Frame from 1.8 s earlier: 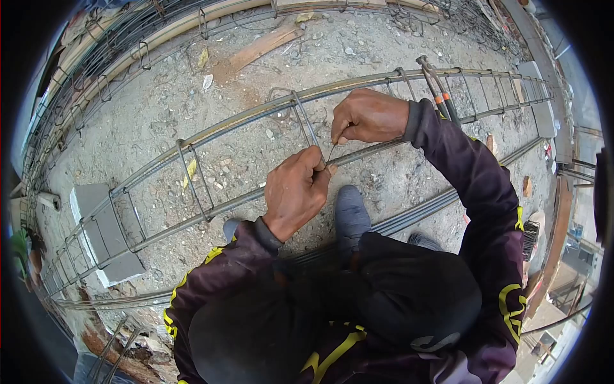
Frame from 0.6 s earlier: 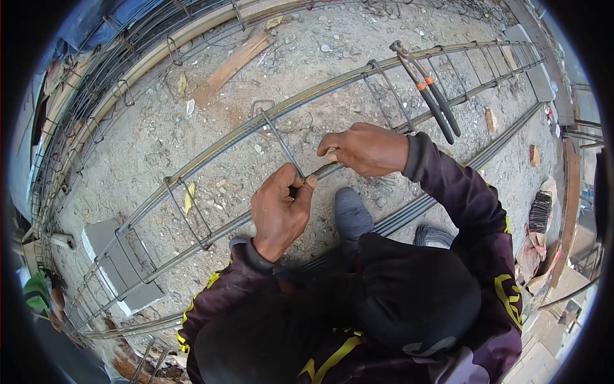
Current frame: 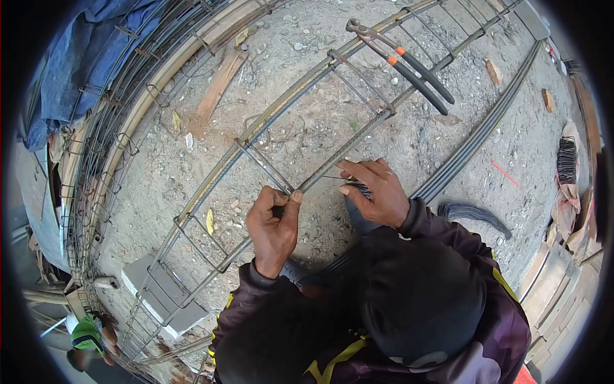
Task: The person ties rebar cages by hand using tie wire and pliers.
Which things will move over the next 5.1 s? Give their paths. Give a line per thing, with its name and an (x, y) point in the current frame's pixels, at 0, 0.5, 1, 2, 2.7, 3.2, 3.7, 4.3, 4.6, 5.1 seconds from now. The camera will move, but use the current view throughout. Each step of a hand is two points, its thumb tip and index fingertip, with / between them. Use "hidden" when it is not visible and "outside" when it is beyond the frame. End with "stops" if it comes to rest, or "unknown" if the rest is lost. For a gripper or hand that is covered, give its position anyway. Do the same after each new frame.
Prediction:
pliers with orange and black handles: (397, 57) (397, 57) (397, 57) (397, 57) (391, 57) (367, 160) (335, 203) (348, 208) (302, 223) (282, 168)
bundle of thin dark tie wire: (357, 186) (316, 191) (309, 207) (301, 191) (341, 224) (341, 224) (341, 224) (339, 237) (310, 256) (320, 226)
left hand: (299, 193)/(284, 210) (298, 196)/(285, 208) (300, 202)/(287, 207) (288, 212)/(283, 213) (283, 180)/(284, 205) (283, 181)/(287, 207) (279, 178)/(285, 212) (281, 181)/(291, 192) (275, 180)/(286, 206) (265, 180)/(284, 208)
right hand: (347, 189)/(340, 165) (315, 195)/(303, 194) (326, 213)/(312, 208) (311, 190)/(312, 188) (407, 87)/(403, 50) (396, 181)/(367, 149) (371, 232)/(341, 196) (387, 263)/(372, 194) (329, 229)/(279, 213) (269, 149)/(251, 143)

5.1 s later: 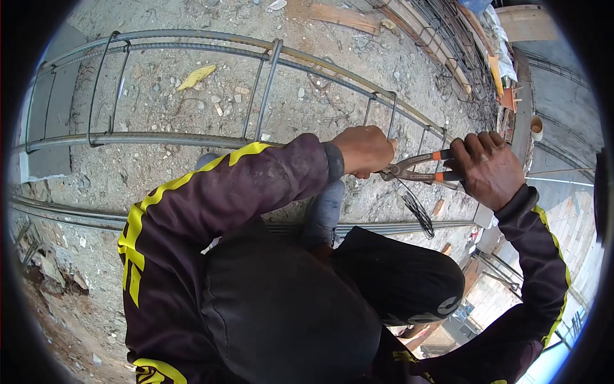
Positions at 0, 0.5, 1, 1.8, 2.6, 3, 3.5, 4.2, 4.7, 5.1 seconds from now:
pliers with orange and black handles: (437, 166) (437, 161) (439, 161) (434, 158) (412, 221) (423, 218) (405, 229) (460, 185) (433, 164) (411, 212)
bundle of thin dark tie wire: (418, 211) (421, 206) (419, 207) (424, 196) (431, 196) (435, 182) (371, 224) (421, 223) (425, 192) (428, 203)
left hand: (398, 145)/(368, 168) (393, 142)/(366, 161) (391, 149)/(370, 163) (383, 148)/(374, 157) (396, 147)/(365, 168) (392, 148)/(371, 169) (387, 156)/(370, 160) (443, 205)/(449, 174) (449, 141)/(442, 122) (388, 243)/(425, 250)
right hand: (459, 161)/(465, 153) (458, 156)/(463, 147) (459, 160)/(462, 145) (463, 153)/(457, 137) (402, 252)/(407, 249) (432, 250)/(436, 214) (400, 257)/(401, 257) (479, 194)/(483, 175) (473, 153)/(477, 146) (417, 248)/(419, 236)

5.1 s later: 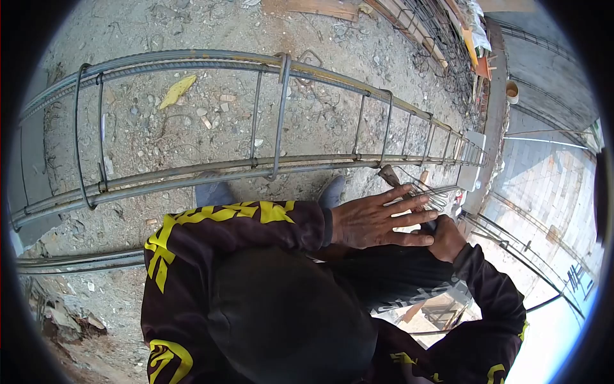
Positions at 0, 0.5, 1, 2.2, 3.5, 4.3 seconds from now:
pliers with orange and black handles: (413, 204) (406, 227) (409, 216) (402, 220) (404, 224) (404, 207)
bundle of thin dark tie wire: (427, 195) (406, 197) (381, 199) (402, 201) (365, 207) (408, 234)
left hand: (398, 236)/(433, 242) (412, 223)/(414, 214) (369, 237)/(363, 223) (403, 188)/(412, 185) (392, 173)/(386, 202) (412, 226)/(401, 226)
right hand: (419, 233)/(419, 222) (405, 258)/(412, 260) (404, 242)/(416, 239) (428, 236)/(396, 246) (421, 246)/(401, 221) (424, 223)/(410, 202)

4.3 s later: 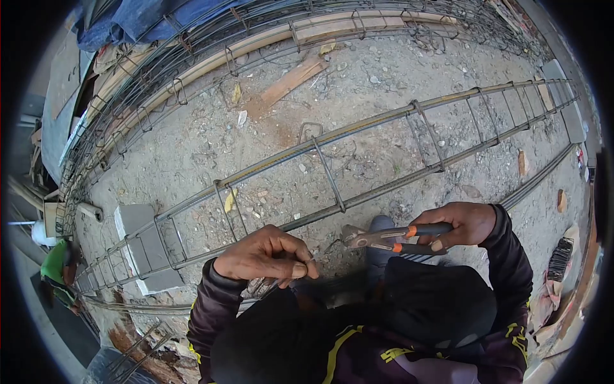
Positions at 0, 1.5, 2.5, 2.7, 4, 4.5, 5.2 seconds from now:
pliers with orange and black handles: (404, 239) (417, 122) stops
bundle of thin dark tie wire: (273, 278) (293, 229) (245, 233) (258, 229) (324, 151) (318, 152) (317, 147)
left hand: (305, 271)/(312, 272) (278, 226)/(294, 217) (236, 234)/(238, 223) (253, 228)/(253, 218) (303, 135)/(300, 153) (308, 130)/(307, 140) (309, 132)/(308, 132)
right hand: (434, 253)/(409, 230) (292, 214)/(281, 205) (276, 244)/(255, 244) (282, 244)/(264, 242) (326, 172)/(324, 159) (325, 175)/(323, 153) (328, 160)/(328, 151)

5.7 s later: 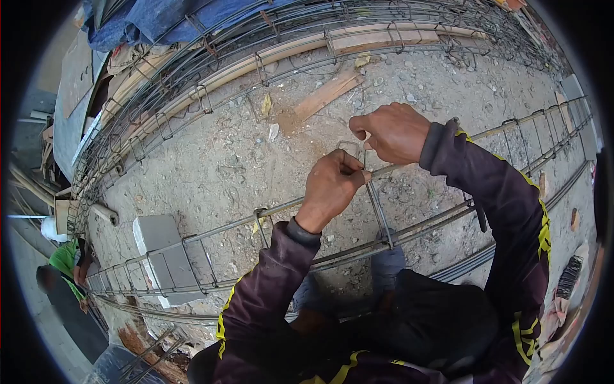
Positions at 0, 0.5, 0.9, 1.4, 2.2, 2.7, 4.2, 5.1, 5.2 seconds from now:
bundle of thin dark tie wire: (366, 152) (413, 167) (410, 186) (396, 188) (390, 199) (387, 205) (378, 160) (371, 156) (384, 135)
left hand: (365, 174)/(356, 171) (364, 170)/(357, 172) (364, 169)/(357, 170) (367, 167)/(360, 167) (366, 168)/(358, 166) (366, 169)/(359, 169) (371, 189)/(356, 167) (368, 182)/(339, 158) (369, 182)/(346, 162)
right hand: (368, 141)/(372, 137) (392, 164)/(391, 166) (403, 148)/(396, 145) (393, 200)/(407, 169) (389, 189)/(403, 183) (397, 193)/(379, 178) (387, 156)/(383, 150) (366, 158)/(375, 156) (357, 111)/(349, 102)

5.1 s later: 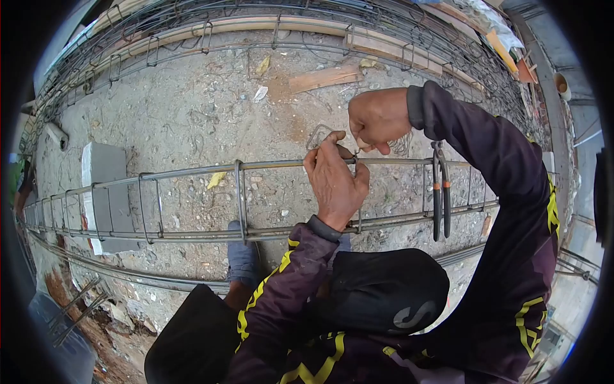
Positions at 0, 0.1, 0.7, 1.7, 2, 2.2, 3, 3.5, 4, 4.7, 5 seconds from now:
pliers with orange and black handles: (441, 185) (441, 185) (464, 175) (379, 108) (386, 108) (379, 115) (391, 114) (395, 153) (381, 118) (416, 103) (392, 124)
bundle of thin dark tie wire: (369, 144) (388, 131) (388, 131) (388, 131) (375, 121) (367, 115) (368, 118) (381, 146) (381, 136) hidden hidden
left hand: (359, 165)/(343, 135) (359, 166)/(346, 141) (362, 170)/(359, 167) (359, 170)/(360, 166) (361, 172)/(360, 165) (359, 175)/(360, 169) (360, 172)/(364, 166) (360, 174)/(364, 169) (364, 180)/(359, 169) (401, 117)/(399, 110) (408, 103)/(397, 96)
right hand: (369, 143)/(375, 145) (380, 102)/(371, 92) (466, 203)/(464, 195) (402, 72)/(358, 86) (390, 87)/(382, 81) (378, 109)/(375, 100) (404, 114)/(406, 101) (419, 178)/(427, 167) (414, 96)/(395, 82) (424, 98)/(405, 72) (438, 108)/(442, 93)

